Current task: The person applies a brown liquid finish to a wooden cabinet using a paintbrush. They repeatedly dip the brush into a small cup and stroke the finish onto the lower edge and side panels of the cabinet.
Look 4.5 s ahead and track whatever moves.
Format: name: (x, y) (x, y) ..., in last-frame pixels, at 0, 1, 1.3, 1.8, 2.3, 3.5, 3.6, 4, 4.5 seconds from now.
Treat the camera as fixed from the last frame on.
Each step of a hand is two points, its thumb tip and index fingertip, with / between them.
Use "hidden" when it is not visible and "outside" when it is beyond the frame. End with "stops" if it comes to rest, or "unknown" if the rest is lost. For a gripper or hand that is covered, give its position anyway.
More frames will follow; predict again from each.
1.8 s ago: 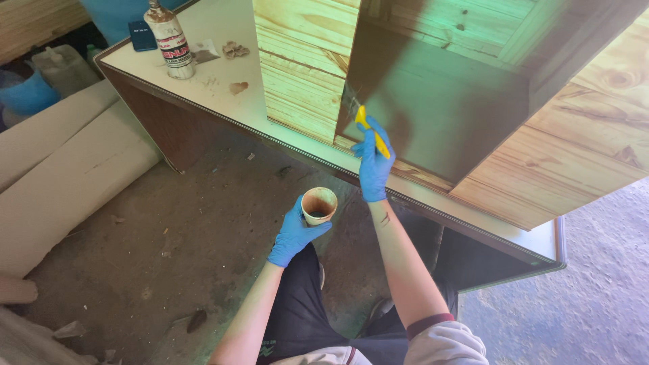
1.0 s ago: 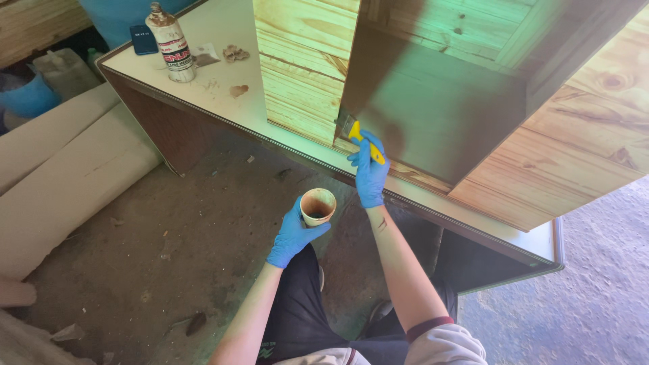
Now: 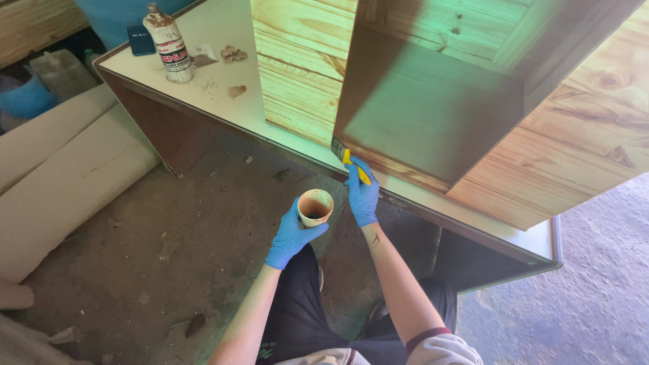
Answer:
yellow-handled paintbrush: (351, 162) (359, 142) (368, 137) (374, 138) (394, 154) (441, 159) (428, 158) (450, 173) (424, 156)
small paper cup: (315, 209) (323, 203) (320, 204) (314, 206) (331, 211) (356, 216) (358, 219) (357, 218) (361, 222)
left hand: (328, 225)/(315, 201) (337, 221)/(322, 195) (333, 221)/(319, 195) (327, 223)/(313, 198) (344, 229)/(330, 204) (370, 237)/(358, 209) (361, 230)/(356, 208) (366, 244)/(356, 212) (368, 246)/(363, 217)
right hand: (352, 164)/(351, 157) (363, 136)/(361, 138) (369, 131)/(366, 134) (376, 131)/(375, 133) (398, 147)/(395, 150) (446, 154)/(444, 154) (433, 151)/(431, 153) (458, 167)/(453, 173) (426, 147)/(422, 156)

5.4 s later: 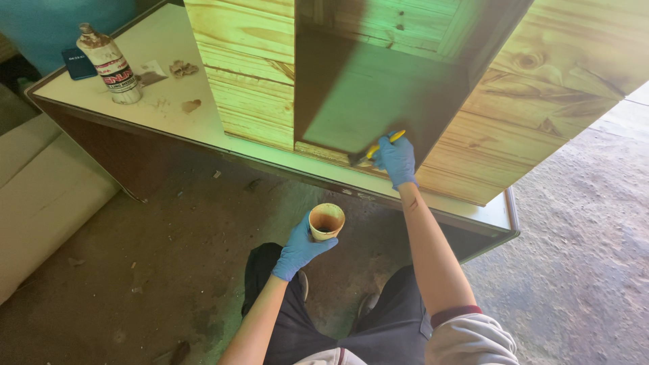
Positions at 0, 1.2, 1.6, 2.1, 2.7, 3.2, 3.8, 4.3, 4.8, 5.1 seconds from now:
yellow-handled paintbrush: (377, 148) (429, 224) (431, 293) (394, 302) (389, 292) (414, 292) (443, 298) (449, 300) (450, 300) (470, 296)
small paper cup: (327, 222) (344, 245) (364, 279) (369, 300) (369, 294) (382, 283) (404, 276) (394, 279) (393, 275) (394, 259)
left hand: (342, 240)/(328, 217) (357, 271)/(345, 235) (371, 301)/(380, 269) (383, 317)/(385, 291) (376, 311)/(380, 281) (385, 303)/(393, 272) (409, 292)/(420, 278) (397, 301)/(406, 266) (394, 298)/(407, 264) (398, 284)/(403, 243)
right hand: (383, 140)/(381, 144) (443, 220)/(433, 215) (440, 293)/(434, 284) (389, 302)/(390, 301) (389, 292)/(389, 291) (414, 291)/(409, 289) (463, 300)/(447, 290) (473, 307)/(454, 293) (474, 309)/(455, 295) (495, 310)/(480, 295)

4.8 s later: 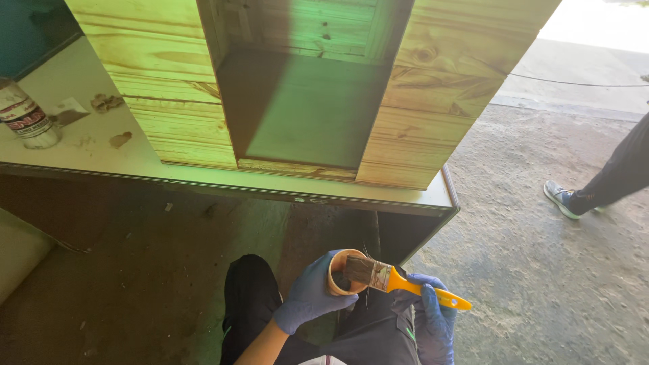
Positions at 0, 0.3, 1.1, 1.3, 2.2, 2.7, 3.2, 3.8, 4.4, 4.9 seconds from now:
yellow-handled paintbrush: (407, 285) (422, 277) (387, 200) (396, 197) (391, 198) (443, 208) (390, 197) (450, 210) (422, 199) (456, 213)
small paper cup: (350, 273) (349, 257) (345, 235) (344, 237) (338, 240) (336, 242) (339, 248) (342, 250) (345, 252) (347, 253)
left hand: (354, 294)/(361, 260) (357, 280)/(355, 240) (366, 258)/(347, 228) (363, 261)/(346, 231) (353, 260)/(339, 240) (354, 263)/(338, 242) (354, 271)/(340, 243) (355, 277)/(343, 244) (358, 282)/(343, 245) (360, 281)/(347, 247)
right hand: (429, 288)/(411, 278) (445, 284)/(431, 273) (394, 207)/(390, 197) (401, 204)/(399, 195) (396, 207)/(395, 197) (444, 214)/(446, 207) (395, 205)/(394, 193) (453, 218)/(454, 207) (426, 206)/(425, 195) (456, 221)/(459, 210)

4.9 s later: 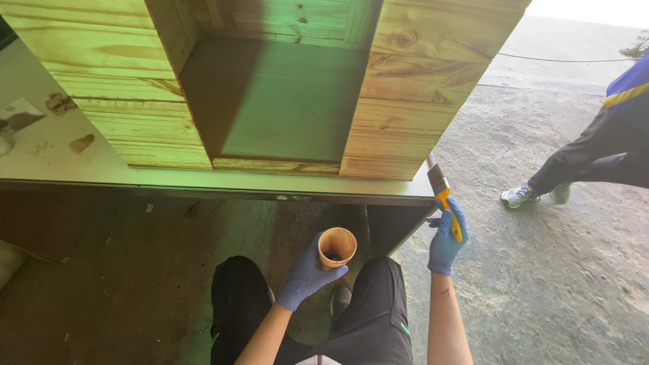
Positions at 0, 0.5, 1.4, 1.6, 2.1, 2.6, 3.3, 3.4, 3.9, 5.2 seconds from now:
yellow-handled paintbrush: (446, 201) (381, 193) (372, 189) (351, 190) (398, 199) (372, 195) (407, 201) (402, 198) (348, 194) (349, 202)
small paper cup: (337, 247) (330, 246) (324, 246) (321, 245) (319, 246) (321, 246) (318, 246) (320, 246) (315, 246) (315, 248)
left hand: (352, 275)/(337, 241) (346, 271)/(331, 239) (338, 267)/(326, 244) (339, 266)/(319, 236) (336, 267)/(320, 236) (335, 272)/(320, 238) (335, 269)/(319, 238) (334, 270)/(321, 241) (333, 268)/(315, 234) (332, 270)/(315, 239)
right hand: (447, 209)/(449, 197) (379, 203)/(379, 192) (369, 200)/(370, 188) (348, 201)/(348, 188) (394, 208)/(398, 195) (366, 205)/(369, 194) (398, 207)/(405, 196) (393, 205)/(400, 194) (345, 204)/(346, 191) (352, 214)/(352, 200)

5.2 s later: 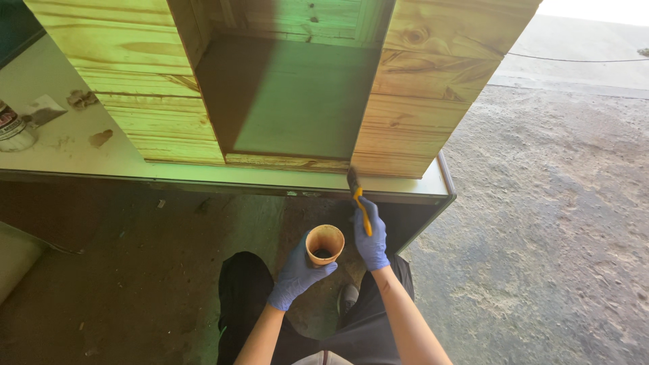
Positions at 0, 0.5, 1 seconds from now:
yellow-handled paintbrush: (359, 200) (430, 206) (398, 205)
right hand: (362, 212)/(362, 198) (438, 207)/(437, 203) (407, 207)/(407, 202)

